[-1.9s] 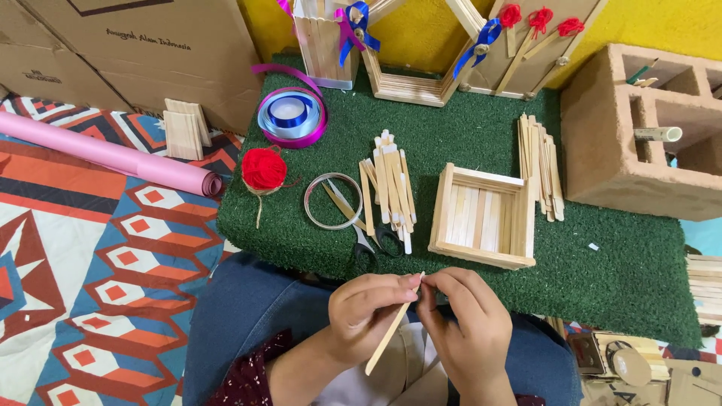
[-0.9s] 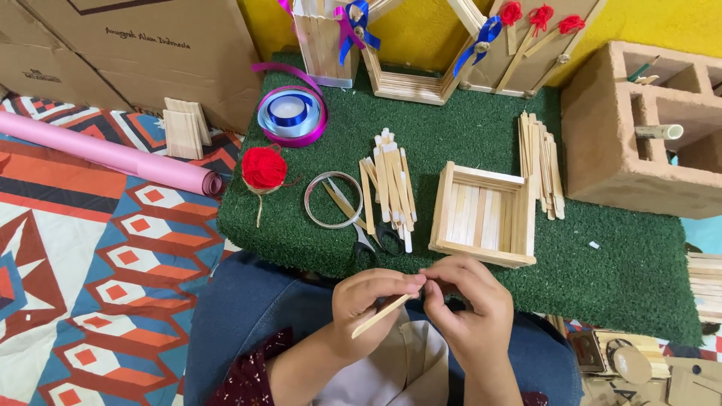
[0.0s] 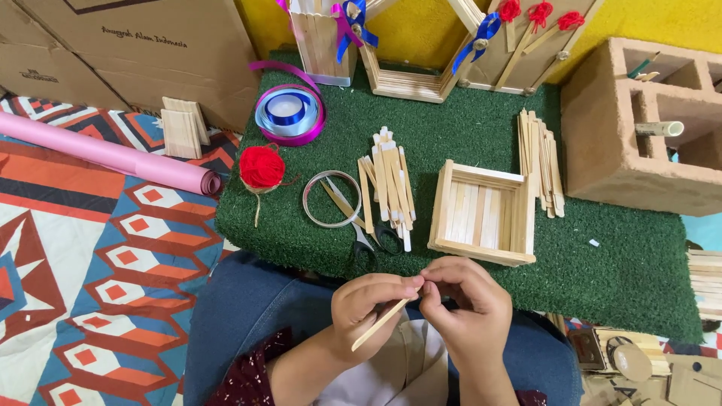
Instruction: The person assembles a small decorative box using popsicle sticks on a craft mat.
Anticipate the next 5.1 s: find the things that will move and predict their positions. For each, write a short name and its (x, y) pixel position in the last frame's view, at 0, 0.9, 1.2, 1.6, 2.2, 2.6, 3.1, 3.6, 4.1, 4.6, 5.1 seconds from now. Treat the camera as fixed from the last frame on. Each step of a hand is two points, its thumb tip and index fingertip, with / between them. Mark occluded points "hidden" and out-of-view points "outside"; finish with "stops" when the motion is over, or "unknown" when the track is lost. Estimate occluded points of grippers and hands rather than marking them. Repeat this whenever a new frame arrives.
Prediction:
wooden popsicle stick: (387, 317) (388, 316) (380, 307) (395, 324) (393, 328) (373, 291) (377, 283) (380, 292) (382, 272) (383, 285) (393, 319)
left hand: (408, 300)/(411, 290) (411, 299)/(411, 286) (402, 293)/(404, 283) (409, 296)/(410, 290) (412, 303)/(414, 299) (412, 289)/(405, 277) (410, 287)/(406, 276) (411, 290)/(410, 279) (410, 286)/(405, 271) (408, 288)/(407, 271) (413, 297)/(414, 289)

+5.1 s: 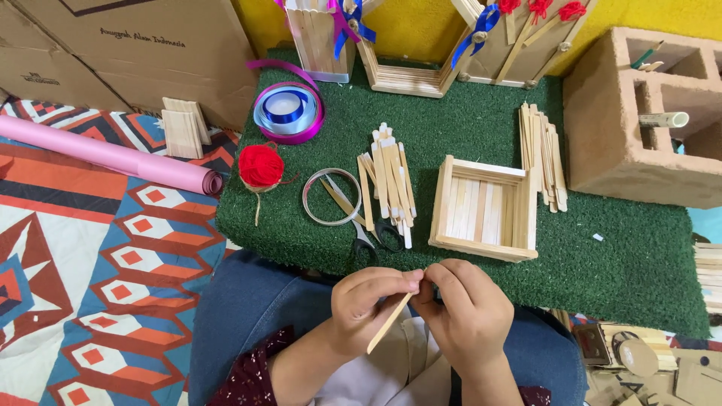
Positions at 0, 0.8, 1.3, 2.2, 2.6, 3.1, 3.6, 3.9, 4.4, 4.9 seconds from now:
wooden popsicle stick: (393, 317) (368, 243) (475, 246) (491, 243) (486, 242) (485, 243) stops
left hand: (413, 294)/(413, 286) (395, 270)/(386, 248) (427, 253)/(445, 235) (441, 251)/(445, 224) (433, 243)/(442, 223) (434, 240)/(443, 231) stops
right hand: (419, 284)/(426, 270) (609, 249)/(604, 244) (587, 267)/(604, 240) (544, 259)/(549, 243) (534, 259)/(537, 240) (534, 262)/(535, 240) (535, 260)/(537, 242) (534, 261)/(536, 245) stops

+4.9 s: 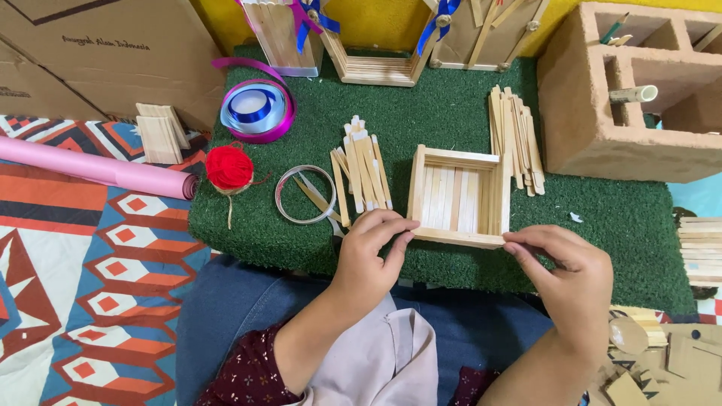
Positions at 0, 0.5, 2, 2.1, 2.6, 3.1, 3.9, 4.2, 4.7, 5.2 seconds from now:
wooden popsicle stick: (458, 237) (458, 237) (455, 235) (456, 235) (460, 216) (457, 209) (454, 244) (453, 245) (456, 250) (456, 250)
left hand: (409, 239)/(416, 225) (414, 243)/(420, 222) (405, 238)/(412, 222) (406, 238)/(413, 224) (416, 241)/(411, 204) (406, 238)/(403, 203) (417, 248)/(428, 234) (417, 250)/(427, 236) (359, 208)/(343, 205) (350, 205)/(344, 202)
right hand: (510, 248)/(511, 238) (505, 252)/(510, 240) (511, 244)/(509, 236) (511, 244)/(508, 237) (492, 260)/(517, 215) (496, 243)/(518, 210) (482, 261)/(480, 242) (480, 259)/(479, 245) (519, 237)/(524, 229) (523, 230)/(524, 226)

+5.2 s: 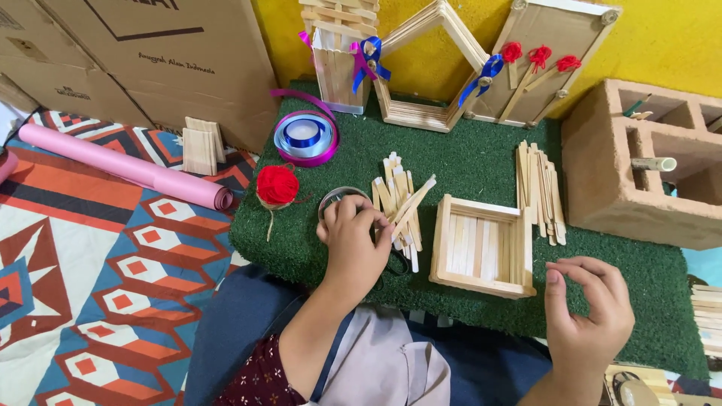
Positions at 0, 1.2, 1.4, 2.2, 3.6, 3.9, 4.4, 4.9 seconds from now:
wooden popsicle stick: (397, 222) (454, 297) (455, 295) stops
left hand: (389, 230)/(384, 227) (453, 308)/(463, 286) (452, 307)/(464, 284) (447, 308)/(467, 285) (450, 312)/(469, 287) (451, 312)/(470, 289) (447, 312)/(472, 285) (447, 310)/(466, 289)
right hand: (551, 274)/(553, 270) (472, 292)/(488, 284) (473, 294)/(483, 284) (473, 296)/(482, 287) stops

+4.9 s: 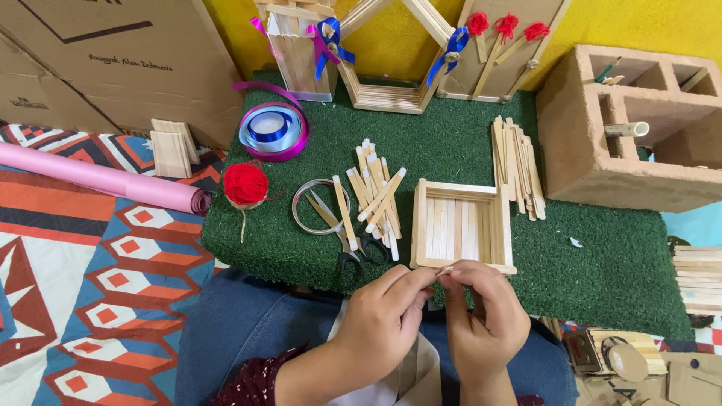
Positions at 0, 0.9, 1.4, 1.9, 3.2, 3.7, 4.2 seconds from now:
right hand: (446, 284)/(454, 274) (444, 280)/(447, 270) (442, 275)/(456, 256) (442, 280)/(444, 271) (449, 271)/(456, 262) (456, 272)/(459, 270) (459, 271)/(463, 264)

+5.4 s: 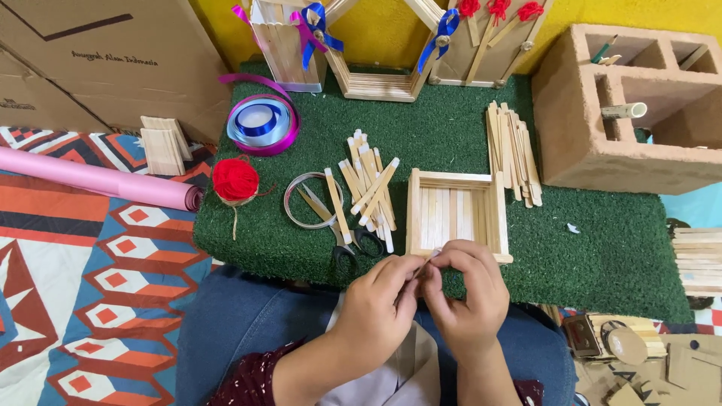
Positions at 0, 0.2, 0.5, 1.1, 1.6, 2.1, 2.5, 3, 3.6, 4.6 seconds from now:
left hand: (413, 287)/(426, 260) (417, 289)/(427, 264) (418, 288)/(427, 265) (424, 290)/(428, 275) (416, 287)/(426, 268) stops
right hand: (428, 274)/(435, 261) (431, 270)/(442, 261) (435, 269)/(450, 245) (452, 268)/(458, 250) (437, 275)/(448, 265) (435, 276)/(446, 268) (434, 277)/(441, 269) (433, 275)/(445, 263) stops

